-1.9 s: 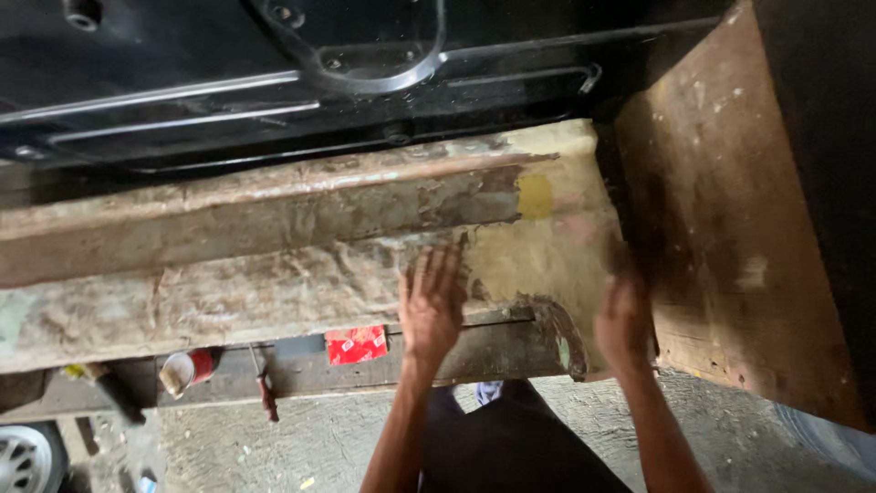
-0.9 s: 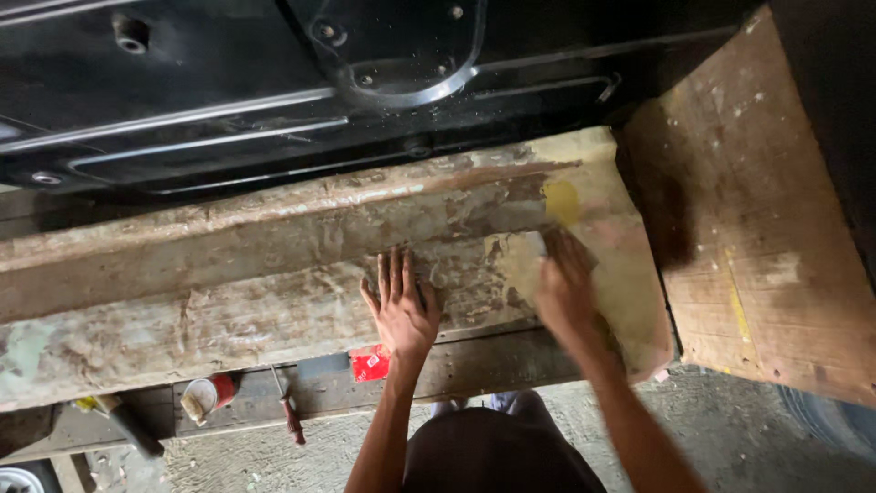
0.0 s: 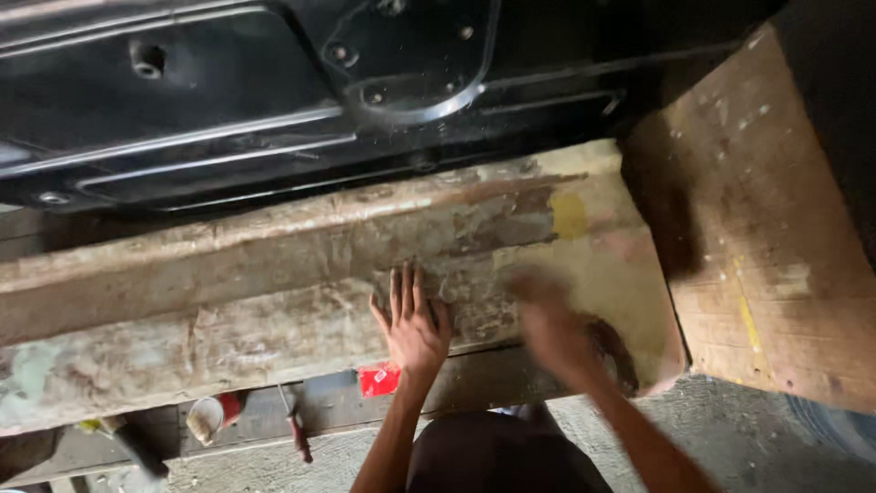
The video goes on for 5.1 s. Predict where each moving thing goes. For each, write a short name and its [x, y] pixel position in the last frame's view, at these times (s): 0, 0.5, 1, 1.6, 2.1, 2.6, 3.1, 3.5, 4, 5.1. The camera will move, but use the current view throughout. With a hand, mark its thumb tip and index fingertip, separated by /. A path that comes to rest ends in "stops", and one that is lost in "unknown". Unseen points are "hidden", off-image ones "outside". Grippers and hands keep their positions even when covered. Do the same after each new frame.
worn grey sandpaper piece: [539, 285] [644, 310] [696, 314] [569, 247] [579, 230] [579, 224] [559, 237] [575, 232] [554, 230] [584, 223]
left hand: [438, 298]/[417, 265] [515, 310]/[509, 272] [589, 274]/[594, 243] [476, 298]/[463, 269] [473, 288]/[459, 258] [474, 284]/[459, 253] [475, 287]/[459, 253] [477, 269]/[462, 243] stops
right hand: [509, 295]/[508, 279] [625, 335]/[636, 308] [694, 335]/[683, 351] [573, 248]/[575, 237] [575, 253]/[572, 235] [566, 254]/[560, 252] [577, 240]/[567, 238] [573, 257]/[559, 242] [576, 253]/[563, 245] [587, 269]/[582, 259]

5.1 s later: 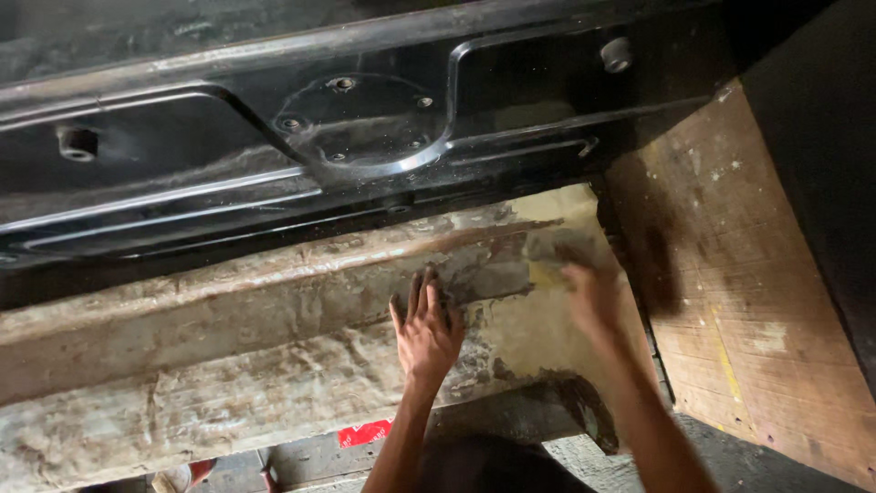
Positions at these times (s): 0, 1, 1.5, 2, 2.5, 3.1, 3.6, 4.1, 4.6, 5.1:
worn grey sandpaper piece: [556, 248] [561, 273] [559, 274] [542, 291] [555, 286] [532, 271] [529, 265] [574, 240] [591, 214] [538, 231]
right hand: [560, 294]/[555, 283] [557, 308]/[555, 291] [545, 316]/[541, 296] [549, 326]/[546, 311] [533, 306]/[542, 295] [538, 284]/[540, 286] [526, 287]/[519, 264] [535, 280]/[536, 281] [585, 228]/[597, 218] [536, 263]/[534, 246]

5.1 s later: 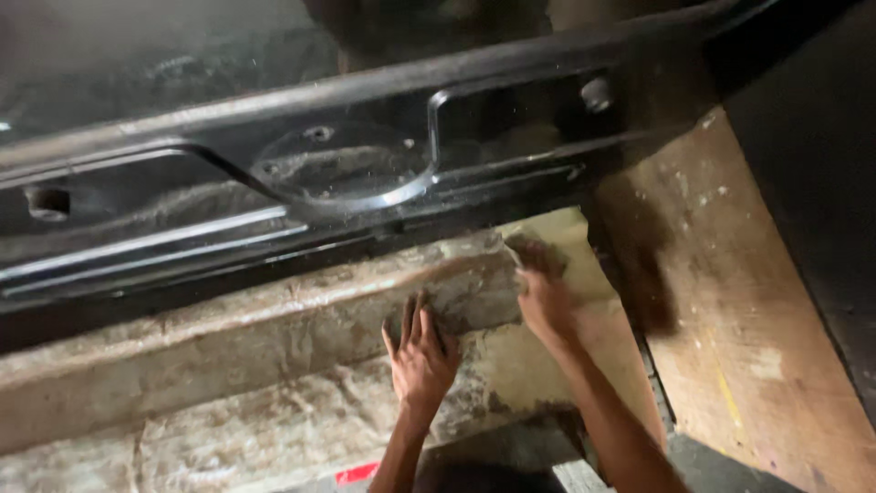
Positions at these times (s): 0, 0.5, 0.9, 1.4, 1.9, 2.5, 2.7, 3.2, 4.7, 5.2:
worn grey sandpaper piece: [531, 252] [506, 281] [507, 280] [511, 276] [532, 257] [522, 246] [494, 252] [509, 245] [518, 258] [514, 261]
left hand: [443, 332]/[426, 306] [447, 331]/[424, 301] [448, 324]/[427, 297] [485, 273]/[477, 246] [507, 257]/[503, 244] [486, 245]/[482, 226] [480, 242]/[471, 224] [485, 240]/[480, 219] [487, 279]/[452, 235] [486, 282]/[450, 233]
right hand: [530, 285]/[527, 267] [498, 290]/[501, 286] [516, 265]/[545, 237] [526, 262]/[536, 249] [549, 243]/[558, 237] [547, 242]/[556, 238] [518, 247]/[510, 234] [520, 255]/[522, 253] [544, 246]/[541, 242] [538, 245]/[535, 242]

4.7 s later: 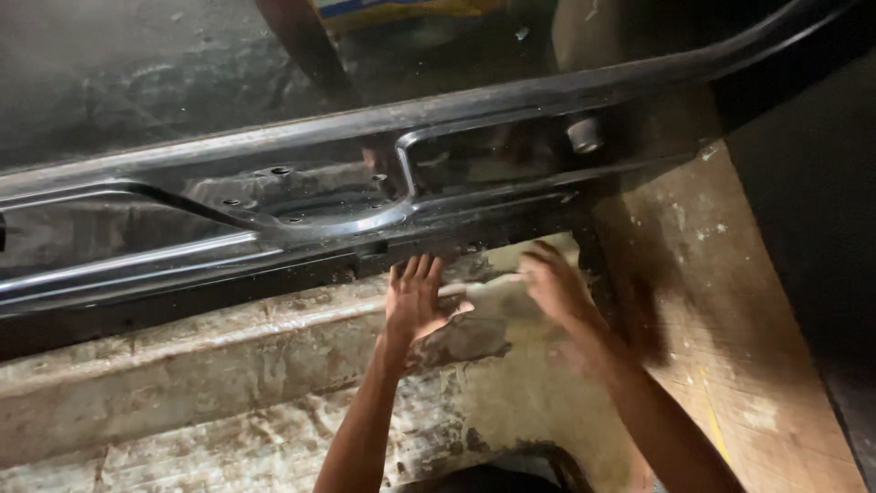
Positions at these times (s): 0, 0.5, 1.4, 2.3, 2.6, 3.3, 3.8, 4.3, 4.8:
worn grey sandpaper piece: [506, 285] [502, 288] [451, 296] [557, 250] [552, 242] [527, 244] [518, 249] [507, 249] [539, 241]
left hand: [473, 307]/[438, 259] [472, 309]/[436, 255] [448, 296]/[443, 266] [502, 294]/[513, 280] [406, 283]/[399, 265] [415, 297]/[381, 264] stops
right hand: [533, 273]/[531, 269] [528, 272]/[524, 269] [458, 271]/[458, 265] [530, 290]/[535, 254] [518, 254]/[528, 235] [496, 275]/[489, 247] [511, 270]/[507, 247] [514, 283]/[497, 256] [510, 273]/[505, 251]

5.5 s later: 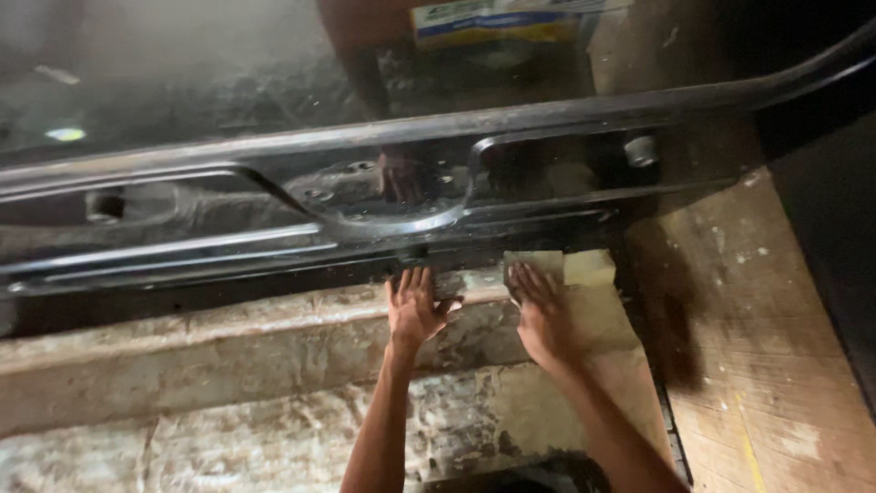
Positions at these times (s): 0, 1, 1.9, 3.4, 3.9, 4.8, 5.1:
worn grey sandpaper piece: [534, 271] [457, 446] outside outside stops
fresh dark sandpaper sheet: hidden [290, 477] [290, 477] outside outside [562, 415] [571, 373]
left hand: [460, 299]/[431, 270] [427, 454]/[423, 450] outside outside outside [460, 416]/[461, 404] [454, 405]/[450, 393]
right hand: [551, 297]/[534, 269] [462, 440]/[461, 424] outside outside/[358, 489] outside/[485, 486] [544, 433]/[555, 383] [541, 382]/[563, 345]

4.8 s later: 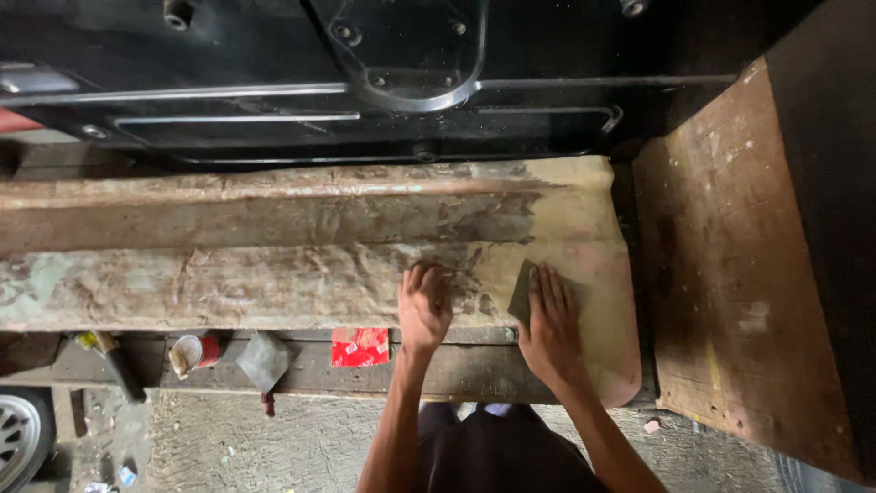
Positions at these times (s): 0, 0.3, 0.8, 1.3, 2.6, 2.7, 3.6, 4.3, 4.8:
fresh dark sandpaper sheet: [538, 294] [551, 256] [527, 280] [560, 249] [513, 294] [554, 273] [494, 250] [533, 257] [513, 289]
left hand: [444, 282]/[447, 272] [440, 272]/[438, 262] [441, 276]/[438, 264] [443, 277]/[437, 265] [447, 280]/[439, 263] [445, 283]/[438, 267] [445, 286]/[435, 262] [443, 288]/[421, 263] [442, 282]/[426, 253]
right hand: [522, 320]/[537, 273] [524, 271]/[549, 240] [505, 285]/[522, 246] [528, 272]/[549, 242] [501, 304]/[502, 273] [518, 281]/[536, 249] [488, 265]/[508, 236] [525, 274]/[541, 252] [503, 297]/[512, 262]

